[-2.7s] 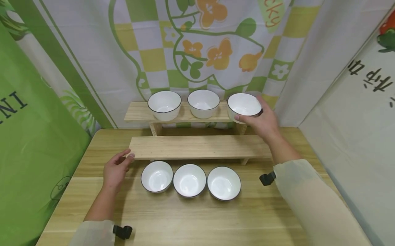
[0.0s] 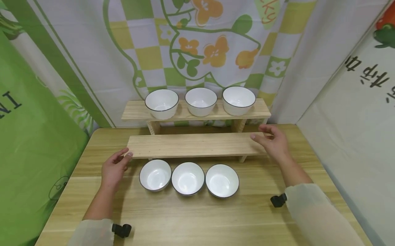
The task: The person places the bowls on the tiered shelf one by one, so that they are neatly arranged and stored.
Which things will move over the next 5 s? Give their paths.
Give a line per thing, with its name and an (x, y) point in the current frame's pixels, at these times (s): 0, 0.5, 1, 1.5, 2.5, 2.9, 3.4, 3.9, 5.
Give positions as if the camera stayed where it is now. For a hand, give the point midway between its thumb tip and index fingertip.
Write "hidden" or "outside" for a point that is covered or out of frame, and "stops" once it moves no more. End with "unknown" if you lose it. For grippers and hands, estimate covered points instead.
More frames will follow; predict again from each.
small white bowl with dark rim: (156, 176) (156, 176) (156, 176) (156, 176) (156, 176) (155, 175) (155, 175) (153, 174) (158, 163)
left hand: (133, 151) (134, 151) (133, 150) (133, 150) (145, 169) (155, 174) (157, 175) (155, 173) (160, 162)
right hand: (258, 130) (261, 135) stops

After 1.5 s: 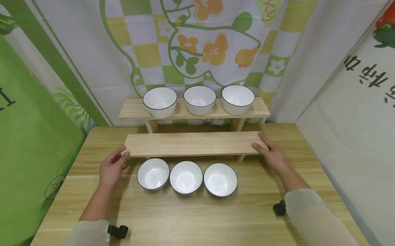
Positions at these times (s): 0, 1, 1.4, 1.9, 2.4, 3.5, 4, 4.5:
small white bowl with dark rim: (153, 174) (153, 174) (153, 174) (153, 174) (151, 173) (156, 162) (163, 156) (173, 150)
left hand: (130, 149) (143, 168) (153, 173) (155, 174) (153, 172) (158, 161) (164, 155) (177, 150)

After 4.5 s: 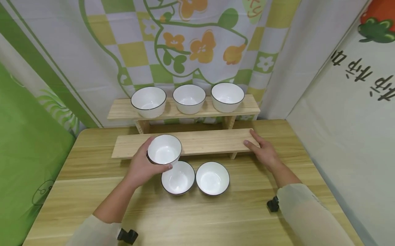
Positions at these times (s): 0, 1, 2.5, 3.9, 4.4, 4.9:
small white bowl with dark rim: (164, 150) (187, 146) (221, 139) (225, 136) stops
left hand: (168, 150) (188, 144) (221, 137) (224, 134) (217, 135) (208, 137)

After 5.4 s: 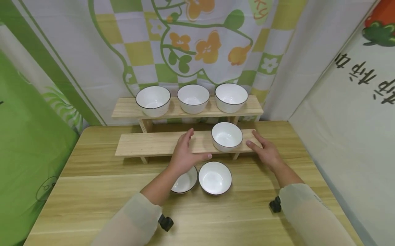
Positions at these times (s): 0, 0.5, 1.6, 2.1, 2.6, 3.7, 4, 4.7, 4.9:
small white bowl with dark rim: (183, 178) (183, 178) (183, 178) (183, 178) (181, 177) (181, 176) (180, 175) (179, 168) (179, 165)
left hand: (204, 140) (196, 145) (184, 165) (183, 170) (181, 175) (182, 175) (182, 174) (180, 166) (180, 163)

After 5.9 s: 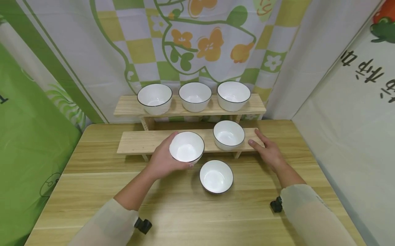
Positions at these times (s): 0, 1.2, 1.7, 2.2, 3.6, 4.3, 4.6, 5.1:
small white bowl with dark rim: (187, 149) (194, 137) stops
left hand: (191, 148) (194, 135) (196, 133) (196, 132) (187, 150) (198, 164) (203, 168) (210, 173)

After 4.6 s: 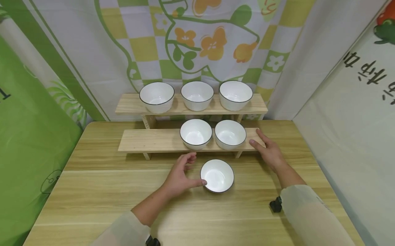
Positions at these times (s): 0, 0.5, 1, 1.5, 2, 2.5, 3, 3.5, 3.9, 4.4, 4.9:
small white bowl with dark rim: (217, 176) (217, 176) (217, 176) (217, 176) (215, 175) (211, 175) (201, 174) (189, 169) (177, 165) (163, 158) (158, 150)
left hand: (204, 167) (211, 173) (216, 175) (217, 175) (215, 173) (211, 173) (202, 172) (190, 168) (177, 164) (165, 158) (158, 149)

